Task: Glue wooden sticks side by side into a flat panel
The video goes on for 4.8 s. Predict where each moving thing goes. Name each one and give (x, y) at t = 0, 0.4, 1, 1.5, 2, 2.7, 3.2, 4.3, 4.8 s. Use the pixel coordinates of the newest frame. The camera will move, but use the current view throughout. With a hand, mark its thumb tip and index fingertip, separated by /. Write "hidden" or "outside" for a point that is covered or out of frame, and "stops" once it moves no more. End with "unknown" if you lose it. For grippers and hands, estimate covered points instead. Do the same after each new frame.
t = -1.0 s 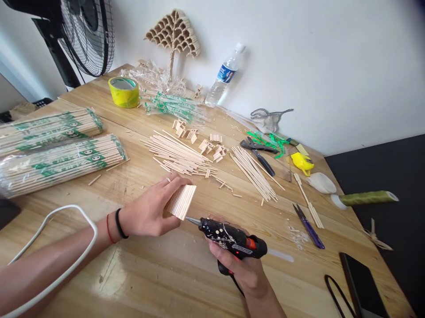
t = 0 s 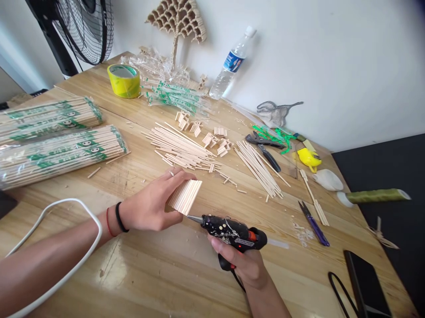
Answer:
black hot glue gun: (232, 233) (233, 233) (234, 231) (234, 230) (236, 227) (238, 225) (239, 224) (242, 221) (241, 220)
right hand: (211, 239)/(210, 235) (211, 239)/(208, 230) (214, 236)/(209, 226) (214, 234)/(216, 244) (217, 230)/(218, 246) (217, 226)/(218, 239) (218, 225)/(218, 236) (220, 221)/(221, 234) (220, 219)/(219, 229)

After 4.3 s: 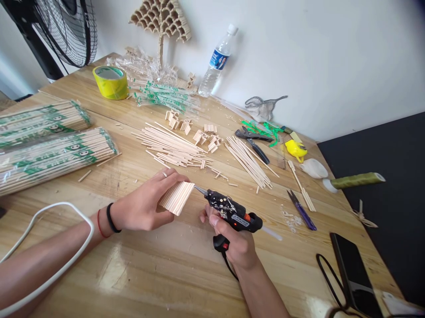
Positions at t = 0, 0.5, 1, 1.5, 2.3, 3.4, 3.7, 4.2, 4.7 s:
flat panel of wooden sticks: (177, 198) (176, 198) (177, 195) (178, 198) (181, 221) (179, 200) (180, 202) (180, 204) (182, 206)
black hot glue gun: (232, 213) (231, 212) (230, 208) (240, 188) (162, 147) (233, 205) (235, 203) (232, 203) (231, 204)
left hand: (170, 211)/(189, 187) (169, 210)/(189, 187) (169, 209)/(189, 185) (172, 215)/(188, 188) (172, 229)/(185, 218) (185, 217)/(191, 183) (184, 217)/(192, 187) (185, 218)/(193, 191) (185, 219)/(193, 193)
right hand: (211, 214)/(213, 227) (211, 213)/(211, 223) (211, 207)/(209, 215) (212, 184)/(213, 183) (158, 155)/(164, 151) (200, 207)/(202, 217) (203, 206)/(205, 213) stops

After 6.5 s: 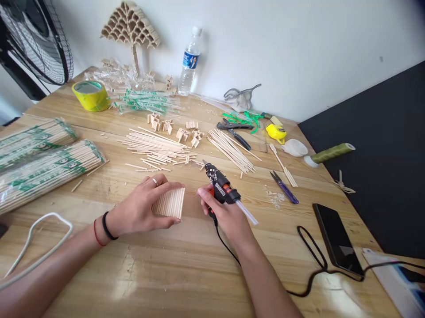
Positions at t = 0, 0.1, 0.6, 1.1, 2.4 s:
flat panel of wooden sticks: (169, 202) (169, 204) (189, 251) (185, 267) (190, 279)
black hot glue gun: (220, 185) (217, 185) (213, 182) (224, 195) (224, 195)
left hand: (177, 218)/(183, 188) (177, 220)/(184, 190) (187, 268)/(208, 235) (186, 276)/(199, 249) (196, 289)/(208, 260)
right hand: (198, 188)/(204, 192) (200, 191)/(208, 192) (205, 184)/(207, 176) (217, 255)/(213, 242) (207, 289)/(201, 260)

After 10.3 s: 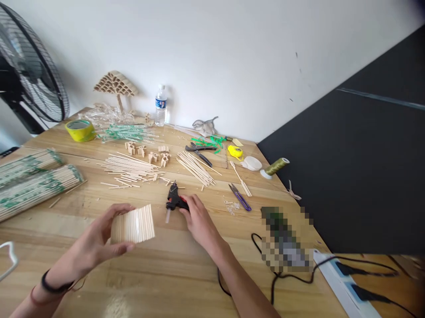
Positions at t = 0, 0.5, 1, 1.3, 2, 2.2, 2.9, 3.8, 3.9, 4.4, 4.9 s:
flat panel of wooden sticks: (133, 225) (159, 200) (158, 207) (155, 212) (154, 212) (155, 213) (154, 213) (154, 214) (155, 214) stops
black hot glue gun: (174, 198) (215, 192) (204, 211) (209, 222) (202, 219) (202, 217) (202, 208) (203, 211) (204, 211) (204, 214) (204, 215)
left hand: (131, 239)/(132, 208) (162, 203)/(162, 196) (159, 208)/(171, 207) (158, 213)/(168, 212) (154, 213)/(171, 209) (153, 213)/(172, 209) (154, 214)/(169, 212) (154, 213)/(169, 211) (154, 213)/(169, 211) (155, 213)/(171, 210) (156, 211)/(171, 207)
right hand: (181, 207)/(177, 199) (212, 197)/(203, 198) (206, 215)/(198, 224) (211, 226)/(207, 228) (204, 222)/(201, 226) (203, 221)/(201, 223) (204, 212)/(197, 219) (202, 215)/(197, 225) (203, 215)/(197, 224) (203, 217)/(198, 225) (205, 218)/(199, 227)

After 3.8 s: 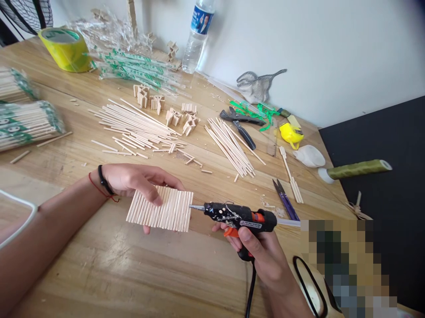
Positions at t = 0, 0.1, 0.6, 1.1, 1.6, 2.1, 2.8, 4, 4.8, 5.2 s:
left hand: (160, 209)/(185, 207) (161, 208)/(186, 206) (163, 209)/(189, 206) (165, 207)/(190, 202) (162, 210)/(190, 206) (165, 210)/(192, 210) (163, 211)/(192, 207) (166, 211)/(196, 210) (168, 209)/(196, 210) (166, 208)/(198, 206)
right hand: (241, 226)/(221, 229) (241, 227)/(221, 227) (242, 231)/(222, 229) (246, 234)/(224, 232) (242, 224)/(223, 231) (250, 223)/(223, 224) (239, 226)/(222, 232) (235, 224)/(220, 235) (248, 230)/(227, 231) (246, 230)/(228, 234)

